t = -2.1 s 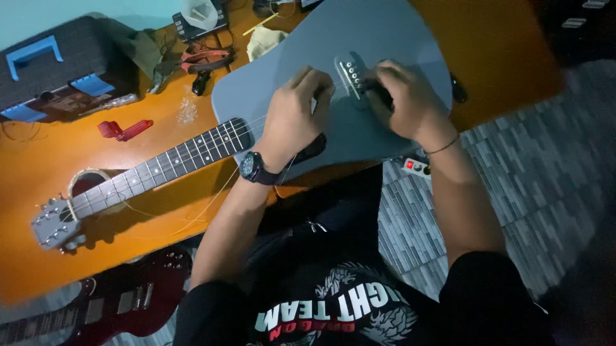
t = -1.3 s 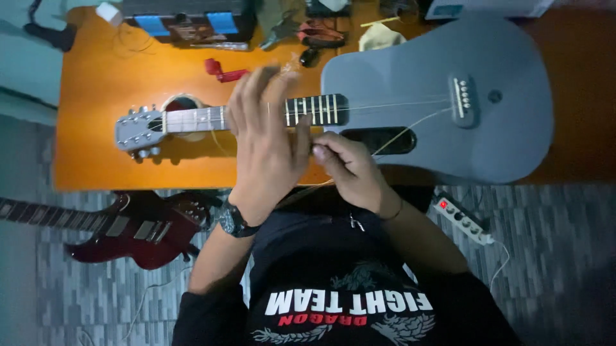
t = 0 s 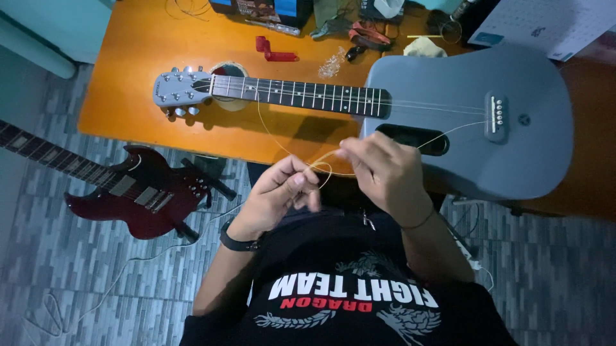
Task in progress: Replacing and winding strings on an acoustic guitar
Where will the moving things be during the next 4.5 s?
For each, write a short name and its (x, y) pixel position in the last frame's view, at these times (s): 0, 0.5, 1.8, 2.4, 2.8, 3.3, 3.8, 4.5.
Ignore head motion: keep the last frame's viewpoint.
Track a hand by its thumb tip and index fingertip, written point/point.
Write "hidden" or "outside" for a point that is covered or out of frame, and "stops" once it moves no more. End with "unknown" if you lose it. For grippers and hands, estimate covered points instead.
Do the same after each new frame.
bronze guitar string: (321, 171) (292, 159) (354, 175) (335, 174) (345, 168) (348, 167) (341, 163) (346, 162)
left hand: (300, 177)/(314, 179) (282, 179)/(286, 173) (353, 190)/(346, 194) (318, 167)/(326, 176) (330, 164)/(336, 163) (333, 169)/(341, 172) (327, 159)/(334, 162) (342, 168)/(337, 164)
right hand: (346, 155)/(343, 156) (328, 174)/(337, 180) (359, 193)/(354, 188) (360, 165)/(337, 152) (353, 173)/(352, 178) (358, 158)/(360, 165) (354, 160)/(339, 159) (366, 153)/(365, 161)

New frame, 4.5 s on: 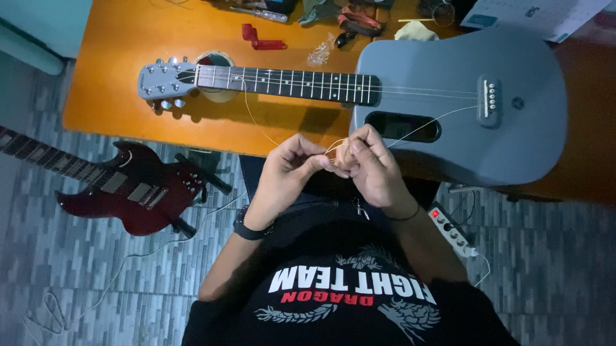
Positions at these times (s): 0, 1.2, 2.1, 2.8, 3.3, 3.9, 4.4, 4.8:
bronze guitar string: (336, 152) (330, 170) (340, 165) (329, 152) (322, 142) (327, 154) (326, 160) (328, 168)
left hand: (332, 158)/(327, 154) (325, 193)/(329, 176) (337, 193)/(338, 164) (335, 170)/(331, 168) (313, 151)/(316, 154) (329, 172)/(327, 154) (320, 166)/(321, 162) (319, 184)/(326, 177)
right hand: (356, 141)/(356, 150) (349, 151)/(348, 158) (363, 145)/(361, 151) (360, 154)/(355, 157) (345, 142)/(342, 149) (356, 135)/(352, 143) (343, 155)/(346, 151) (344, 145)/(337, 143)

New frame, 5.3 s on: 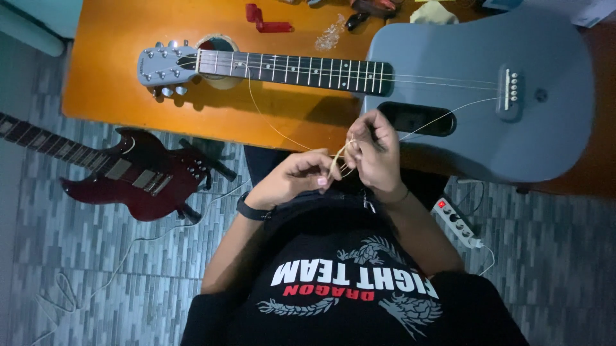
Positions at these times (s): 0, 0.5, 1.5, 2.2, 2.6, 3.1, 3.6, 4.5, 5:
bronze guitar string: (343, 160) (335, 169) (337, 168) (331, 162) (332, 168) (322, 156) (336, 162) (326, 146) (326, 142)
left hand: (330, 181)/(339, 177) (320, 184)/(324, 190) (314, 167)/(316, 170) (314, 178)/(310, 182) (327, 191)/(321, 183) (309, 149)/(317, 147) (321, 159)/(320, 156) (315, 136)/(314, 139) (320, 141)/(321, 143)
right hand: (359, 123)/(356, 127) (357, 142)/(347, 142) (370, 135)/(364, 152) (364, 145)/(360, 143) (346, 158)/(336, 164) (342, 151)/(332, 148) (350, 175)/(349, 161) (356, 148)/(339, 164) (333, 149)/(333, 130)

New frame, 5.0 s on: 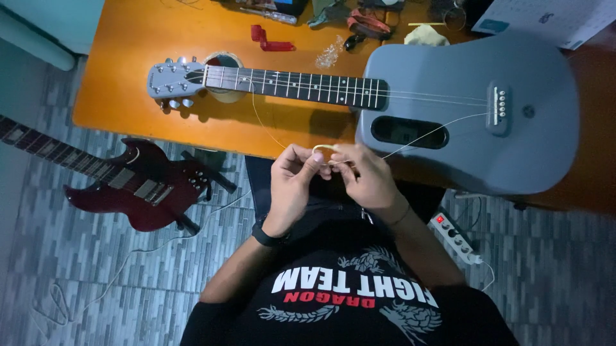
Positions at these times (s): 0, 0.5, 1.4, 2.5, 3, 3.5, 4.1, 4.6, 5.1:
bronze guitar string: (326, 156) (321, 148) outside hidden hidden outside stops
small dark-handled metal pliers: hidden hidden hidden hidden hidden (595, 159) (561, 156) (581, 128) (525, 134)
left hand: (320, 154)/(321, 157) (314, 150)/(314, 152) outside/(294, 2) (294, 2)/outside (409, 138)/(404, 119) (461, 119)/(477, 105) (497, 104)/(500, 104) (493, 105)/(502, 99) (495, 102)/(501, 108)
right hand: (333, 163)/(333, 145) (334, 153)/(330, 143) outside outside (523, 117)/(527, 109) (523, 118)/(517, 101) (553, 153)/(559, 141) (567, 148)/(566, 121) (518, 147)/(505, 140)

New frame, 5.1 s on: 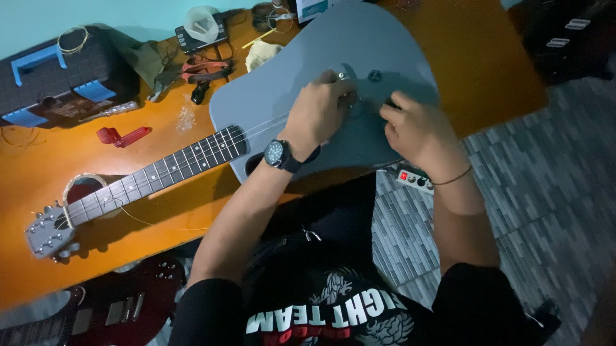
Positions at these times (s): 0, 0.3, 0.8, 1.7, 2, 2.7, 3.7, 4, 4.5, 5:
small dark-handled metal pliers: (383, 108) (371, 105) (367, 107) (359, 107) (359, 109) (363, 100) (219, 16) (196, 11) outside (439, 88)
white bridge pin: hidden hidden hidden hidden hidden (349, 93) (222, 24) hidden hidden hidden
left hand: (342, 93)/(353, 94) (344, 82)/(351, 90) (349, 91)/(351, 93) (350, 90)/(350, 90) (353, 91)/(353, 91) (338, 77)/(345, 80) (301, 137)/(288, 133) (339, 157)/(316, 135) (333, 139)/(337, 117) (328, 83)/(327, 81)
right hand: (389, 118)/(378, 114) (391, 117)/(383, 121) (376, 118)/(379, 132) (373, 123)/(366, 123) (377, 125)/(368, 119) (378, 113)/(377, 113) (230, 27)/(245, 32) (211, 24)/(223, 23) outside (438, 96)/(438, 90)

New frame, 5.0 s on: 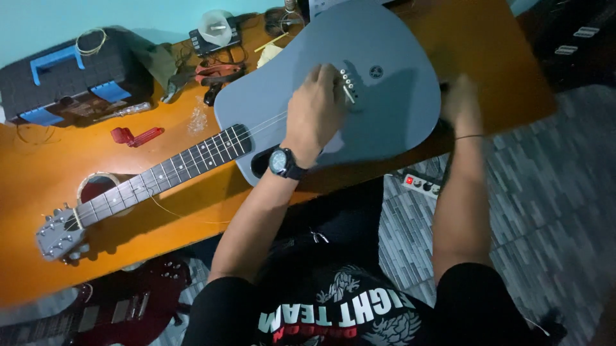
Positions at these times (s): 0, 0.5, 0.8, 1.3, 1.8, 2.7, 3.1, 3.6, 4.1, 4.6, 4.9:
bronze guitar string: (217, 222) (205, 219) (213, 228) (197, 237) (267, 143) (193, 205) (194, 201) (210, 226) (217, 216) (193, 208) (178, 214)
small dark-handled metal pliers: (446, 91) (441, 111) (436, 129) (436, 129) hidden hidden hidden hidden hidden hidden hidden
left hand: (337, 84)/(335, 82) (331, 100)/(332, 97) (319, 108)/(320, 109) (296, 119)/(300, 118) (256, 166)/(232, 160) (131, 269)/(161, 279) (189, 237)/(184, 212) (170, 253)/(200, 242) (179, 238)/(202, 232) (156, 246)/(176, 235) (146, 259)/(166, 255)
right hand: (445, 99)/(445, 93) (405, 78)/(407, 77) (366, 96)/(354, 81) (325, 110)/(323, 84) (265, 133)/(257, 134) (221, 188)/(205, 187) (222, 237)/(224, 239) (206, 233)/(204, 229) (230, 184)/(218, 178) (220, 207)/(212, 200) (222, 216)/(216, 214)

